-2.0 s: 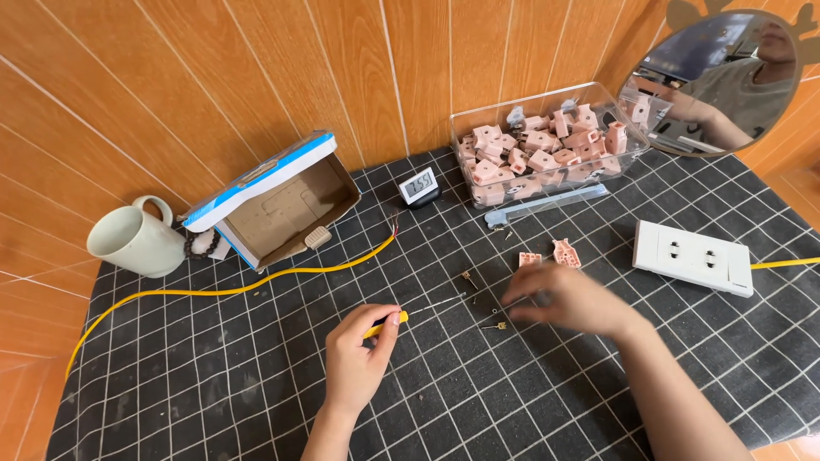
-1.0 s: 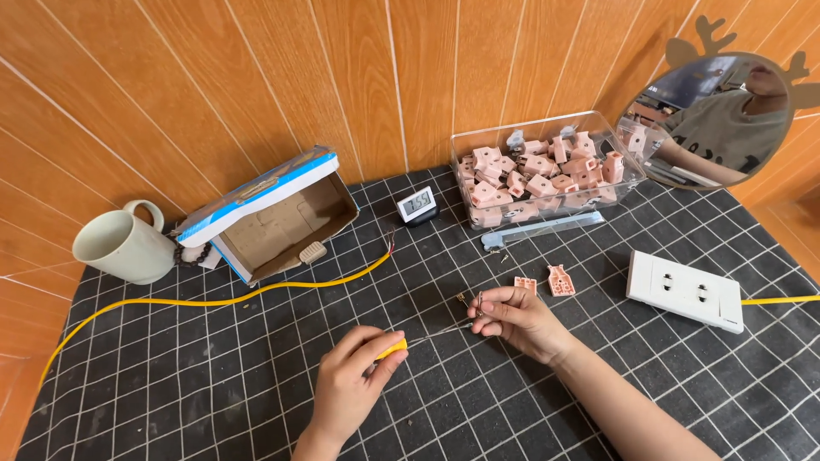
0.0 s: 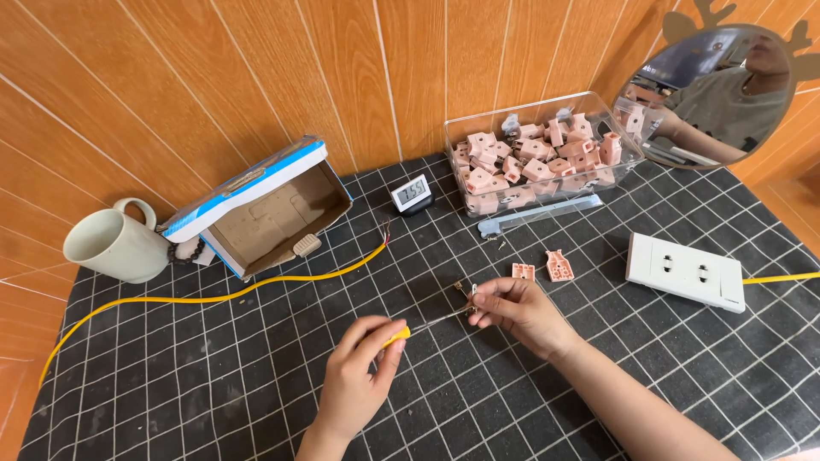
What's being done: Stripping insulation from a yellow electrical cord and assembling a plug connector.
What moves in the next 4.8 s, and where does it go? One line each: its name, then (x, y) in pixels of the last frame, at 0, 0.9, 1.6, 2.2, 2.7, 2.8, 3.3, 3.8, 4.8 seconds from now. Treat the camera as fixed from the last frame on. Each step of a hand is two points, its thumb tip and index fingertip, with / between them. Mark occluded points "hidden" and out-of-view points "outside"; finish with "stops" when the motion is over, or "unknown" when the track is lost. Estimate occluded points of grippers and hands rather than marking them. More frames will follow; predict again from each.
metal plug prong: (460, 288) (460, 288) (460, 288) (460, 288) (460, 288) (460, 288) (460, 288) (460, 288) (483, 304)
left hand: (400, 346)/(404, 323) (390, 329)/(409, 334) (404, 344)/(411, 328) (397, 329)/(408, 344) (405, 340)/(408, 324) (403, 343)/(406, 325) (394, 331)/(399, 322) (394, 331)/(398, 322) (405, 346)/(405, 327)
right hand: (481, 300)/(473, 298) (481, 306)/(474, 305) (483, 306)/(476, 303) (481, 308)/(475, 307) (480, 309)/(474, 307) (482, 308)/(476, 306) (503, 294)/(499, 284) (470, 302)/(476, 291) (493, 299)/(485, 292)

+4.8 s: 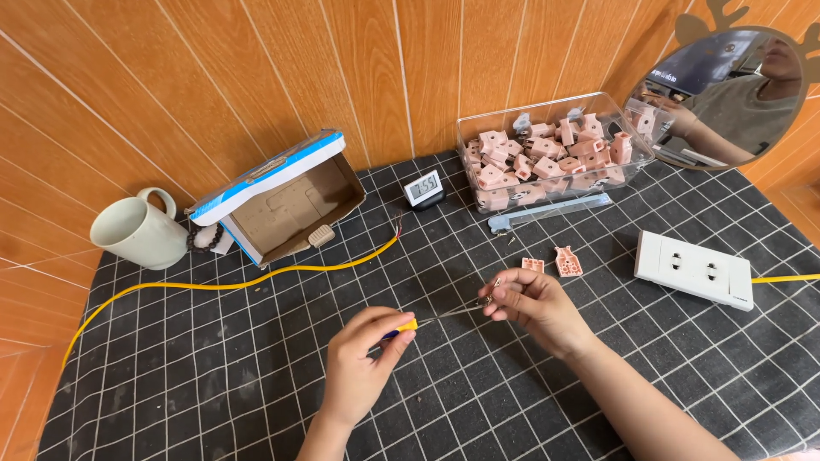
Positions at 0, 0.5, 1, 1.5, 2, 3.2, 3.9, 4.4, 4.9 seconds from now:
yellow-handled screwdriver: (409, 325) (417, 324) (422, 322) (416, 323) (415, 328) (421, 329) (409, 325) (396, 305) (396, 305)
yellow electrical cord: (232, 287) (232, 287) (232, 287) (232, 287) (232, 287) (232, 287) (232, 287) (238, 303) (251, 334)
left hand: (413, 337)/(413, 317) (415, 337)/(418, 325) (410, 343)/(427, 331) (411, 339)/(418, 322) (403, 329)/(411, 322) (412, 332)/(418, 323) (390, 305)/(384, 292) (370, 284)/(377, 269) (401, 318)/(410, 299)
right hand: (500, 293)/(492, 286) (497, 298)/(487, 292) (496, 300)/(490, 295) (492, 308)/(488, 301) (490, 311)/(484, 303) (491, 309)/(485, 303) (489, 299)/(488, 288) (487, 304)/(486, 293) (488, 303)/(482, 295)

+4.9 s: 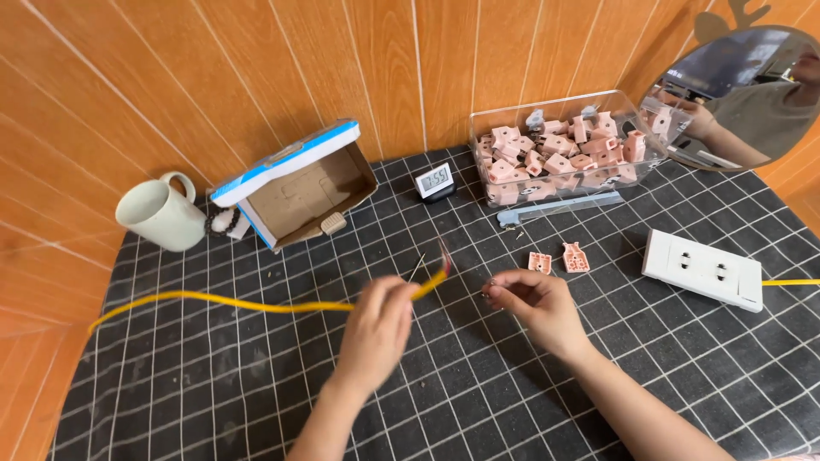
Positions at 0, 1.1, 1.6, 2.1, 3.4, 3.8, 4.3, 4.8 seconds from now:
yellow-handled screwdriver: (413, 274) (413, 274) (413, 274) (413, 274) (405, 307) (410, 309) (414, 310) (417, 314)
yellow electrical cord: (266, 307) (293, 312) (295, 315) (294, 324) (290, 322) stops
metal plug prong: (487, 292) (490, 308) (488, 310) (484, 310) (480, 301) stops
left hand: (408, 304)/(418, 286) (426, 351)/(445, 338) (425, 355)/(445, 344) (429, 362)/(443, 355) (397, 316)/(396, 311) (402, 315)/(403, 314) (405, 330)/(415, 326) (402, 338)/(418, 330)
right hand: (493, 294)/(488, 286) (498, 306)/(492, 299) (495, 307)/(487, 302) (487, 305)/(481, 306) (485, 299)/(479, 295) stops

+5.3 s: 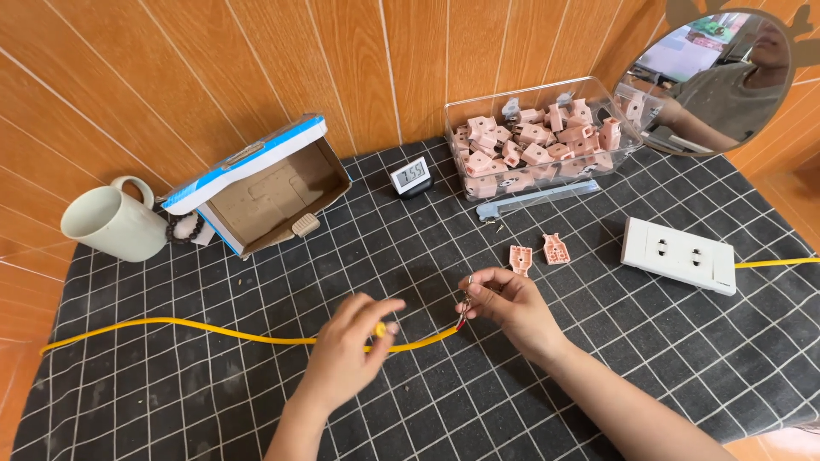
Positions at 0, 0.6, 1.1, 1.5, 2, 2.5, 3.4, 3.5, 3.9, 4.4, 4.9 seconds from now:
yellow-handled screwdriver: (381, 329) (409, 356) (405, 355) (391, 348) (405, 361) (403, 359) (396, 359) (398, 358) (406, 364) stops
metal plug prong: (484, 276) (484, 276) (484, 276) (484, 276) (484, 276) (484, 276) (484, 276) (484, 276) (497, 286) (471, 292) (464, 306)
metal plug prong: (468, 293) (454, 284) (453, 289) (445, 289) (446, 290) (454, 301) (448, 289) (448, 284) (456, 291) stops
left hand: (392, 330)/(399, 304) (421, 347)/(418, 342) (420, 346)/(415, 343) (410, 339)/(404, 337) (420, 349)/(417, 343) (419, 351)/(417, 343) (421, 351)/(419, 346) (422, 353)/(420, 346) (423, 353)/(421, 347) (424, 353)/(421, 349) (423, 356)/(420, 356)
right hand: (475, 290)/(466, 286) (464, 306)/(457, 301) (464, 307)/(461, 311) (464, 313)/(464, 315) (461, 314)/(452, 312) (473, 314)/(476, 326) (477, 311)/(478, 319) (479, 309)/(480, 315) (491, 295)/(490, 291) (481, 296)/(473, 290) (473, 309)/(469, 305)

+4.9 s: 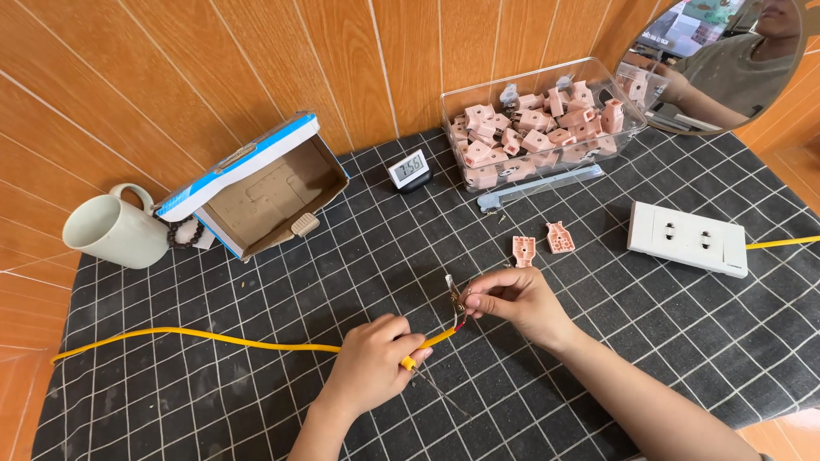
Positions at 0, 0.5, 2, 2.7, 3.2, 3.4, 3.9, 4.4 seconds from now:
yellow-handled screwdriver: (409, 364) (408, 361) (401, 331) (400, 331) (404, 327) stops
left hand: (424, 350)/(421, 350) (424, 348)/(419, 344) (401, 349)/(398, 323) (395, 342)/(398, 326) (404, 346)/(406, 313) (395, 341)/(402, 319) (402, 345)/(412, 329) (399, 344)/(407, 314)

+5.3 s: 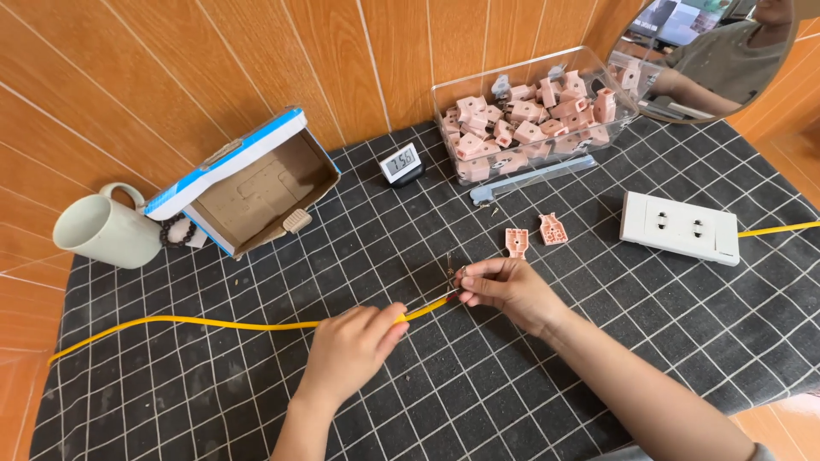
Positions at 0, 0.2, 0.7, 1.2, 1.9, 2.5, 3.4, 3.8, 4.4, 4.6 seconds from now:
yellow-handled screwdriver: (400, 318) (374, 294) (367, 287) stops
yellow electrical cord: (256, 327) (254, 326) (253, 336) (248, 337) (255, 345) (254, 355) (256, 355) (258, 365) (260, 379) (261, 378)
metal plug prong: (460, 282) (458, 281) (456, 289) (441, 273) (448, 283) (459, 285) (461, 286) (463, 283) (471, 272) (469, 278)
metal plug prong: (451, 269) (449, 269) (444, 277) (433, 262) (441, 272) (450, 272) (452, 286) stops
pink plug shell half: (552, 229) (552, 229) (552, 229) (547, 226) (492, 271) (470, 276) (459, 290) stops
left hand: (401, 322)/(400, 307) (372, 304)/(376, 285) (424, 331)/(430, 313) (422, 327)/(425, 314) (432, 337)/(441, 321) (419, 342)/(443, 316) (419, 339)/(440, 312) (417, 343)/(441, 313) (434, 346)/(451, 313) (440, 348)/(456, 321)
right hand: (469, 283)/(460, 277) (464, 285)/(456, 280) (463, 300)/(452, 294) (545, 234)/(562, 234) (482, 267)/(491, 273) (470, 287)/(452, 275) (454, 297)/(439, 289) (457, 289)/(440, 288) (467, 277)/(442, 268) (460, 287)/(441, 275)

